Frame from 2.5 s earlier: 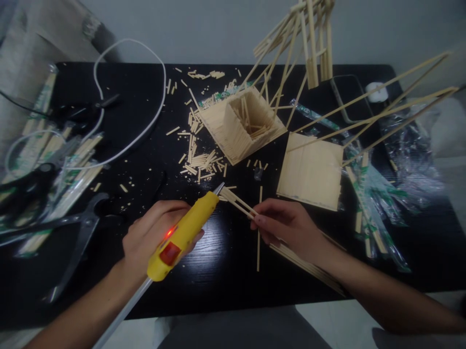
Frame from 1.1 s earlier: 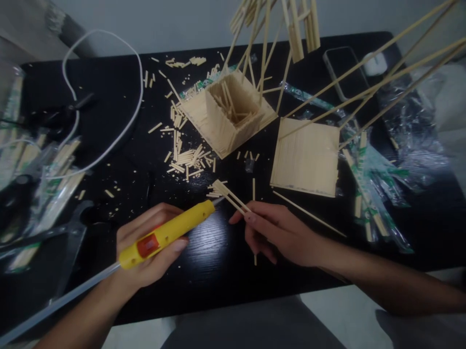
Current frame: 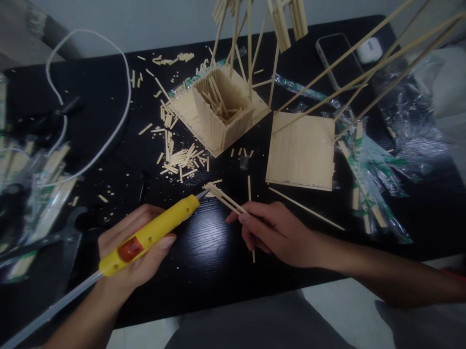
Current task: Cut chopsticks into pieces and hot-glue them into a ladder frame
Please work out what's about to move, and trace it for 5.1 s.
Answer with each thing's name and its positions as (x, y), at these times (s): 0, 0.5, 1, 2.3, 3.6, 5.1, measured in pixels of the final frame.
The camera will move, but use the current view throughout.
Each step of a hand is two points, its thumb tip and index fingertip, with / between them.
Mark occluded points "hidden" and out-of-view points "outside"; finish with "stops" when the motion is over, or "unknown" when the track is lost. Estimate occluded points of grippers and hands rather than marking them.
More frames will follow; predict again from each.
yellow hot glue gun: (150, 234) (165, 239) (157, 236) (185, 241) (183, 240) (176, 238)
left hand: (175, 231)/(170, 234) (186, 238)/(182, 237) (178, 233)/(174, 235) (192, 232)/(189, 222) (189, 230)/(188, 221) (190, 235)/(188, 223)
right hand: (239, 215)/(238, 238) (238, 216)/(239, 239) (237, 217)/(237, 237) (237, 213)/(233, 235) (236, 217)/(232, 238) (239, 203)/(228, 223)

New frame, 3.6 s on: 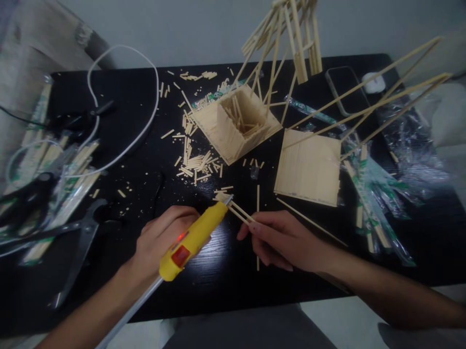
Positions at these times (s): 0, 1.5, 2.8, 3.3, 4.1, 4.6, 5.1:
yellow hot glue gun: (194, 239) (190, 236) (149, 207) (168, 214) (147, 202) (172, 215) (158, 212)
narrow chopstick ladder frame: (256, 225) (258, 222) (260, 215) (256, 212) (234, 215) (239, 264) (256, 231)
left hand: (200, 231)/(200, 222) (202, 235)/(201, 223) (184, 207)/(184, 214) (207, 221)/(195, 218) (194, 213)/(173, 212) (209, 233)/(190, 228) (184, 215)/(192, 213)
right hand: (247, 222)/(241, 242) (250, 209)/(238, 227) (254, 208)/(254, 208) (255, 213)/(257, 208) (250, 240)/(248, 212) (240, 268)/(229, 253) (246, 233)/(246, 232)

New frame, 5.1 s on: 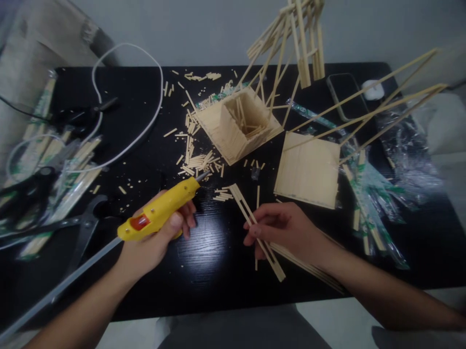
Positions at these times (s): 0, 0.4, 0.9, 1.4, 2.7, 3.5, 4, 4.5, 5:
yellow hot glue gun: (160, 209) (174, 218) (182, 228) (184, 229) (178, 224) (183, 233) (184, 234) (182, 230) (178, 227)
left hand: (186, 213)/(193, 211) (196, 226)/(197, 223) (202, 237)/(193, 231) (202, 234)/(190, 230) (198, 226)/(185, 229) (203, 237)/(193, 230) (202, 237)/(190, 234) (199, 232)/(186, 232) (196, 228)/(184, 230)

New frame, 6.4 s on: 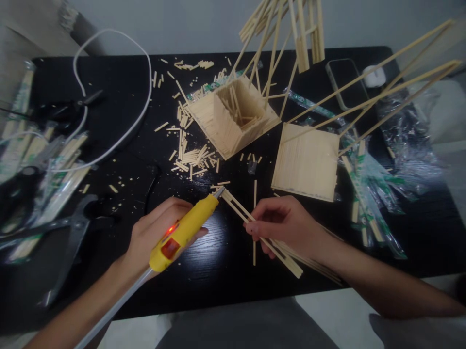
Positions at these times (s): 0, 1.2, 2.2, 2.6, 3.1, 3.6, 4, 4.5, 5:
yellow hot glue gun: (185, 232) (195, 242) (180, 234) (186, 239) (182, 235) (184, 236) (181, 235) (185, 239) (178, 233)

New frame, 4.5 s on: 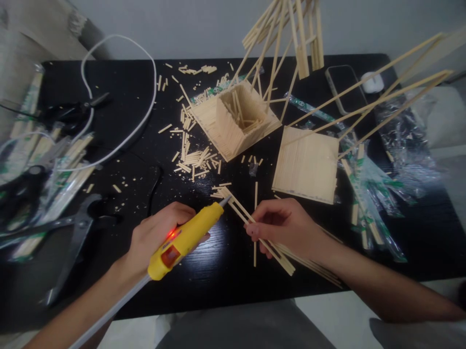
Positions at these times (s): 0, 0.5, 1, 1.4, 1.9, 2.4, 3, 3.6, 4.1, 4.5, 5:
yellow hot glue gun: (186, 239) (180, 233) (184, 232) (187, 236) (179, 229) (179, 231) (179, 232) (186, 237) (183, 237) (184, 236) (183, 233)
narrow chopstick ladder frame: (257, 231) (256, 230) (257, 232) (257, 231) (256, 229) (254, 225) (257, 225) (255, 223) (250, 219) (250, 224) (247, 227)
left hand: (200, 232)/(195, 227) (200, 225)/(192, 220) (202, 227)/(195, 222) (201, 229)/(197, 225) (199, 222)/(191, 217) (200, 224)/(190, 215) (200, 223)/(192, 216) (200, 227)/(198, 221) (200, 228)/(196, 221) (200, 228)/(196, 220) (205, 237)/(196, 220)
right hand: (244, 235)/(250, 232) (245, 235)/(250, 233) (244, 239)/(250, 233) (244, 237)/(250, 232) (244, 234)/(249, 230) (245, 223)/(248, 213) (248, 240)/(263, 222) (247, 210)/(251, 215) (247, 216)/(252, 217) (252, 221)/(245, 222) (242, 230)/(253, 217)

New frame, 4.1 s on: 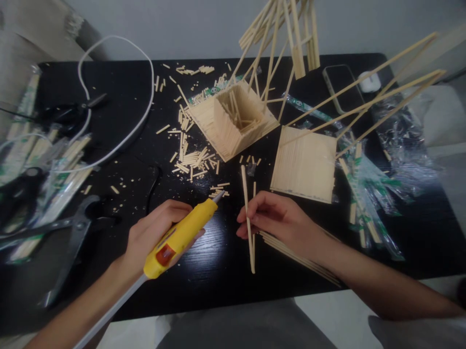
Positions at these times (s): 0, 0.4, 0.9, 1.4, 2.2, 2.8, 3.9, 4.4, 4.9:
yellow hot glue gun: (181, 238) (182, 236) (181, 233) (178, 233) (173, 234) (166, 229) (176, 236) (172, 235) (171, 234)
narrow chopstick ladder frame: (248, 219) (248, 224) (245, 226) (245, 227) (243, 225) (244, 225) (244, 227) (244, 227) (245, 232)
left hand: (198, 229)/(195, 222) (199, 229)/(195, 220) (203, 237)/(195, 220) (200, 242)/(194, 223) (198, 237)/(188, 228) (193, 232)/(181, 229) (201, 241)/(193, 230) (199, 238)/(187, 231) (197, 236)/(188, 218)
right hand: (245, 216)/(250, 216) (250, 220)/(243, 222) (240, 230)/(251, 217) (237, 240)/(240, 230) (239, 236)/(240, 231) (239, 236)/(239, 231) (239, 239)/(239, 231) (239, 239)/(238, 230) (241, 246)/(239, 234)

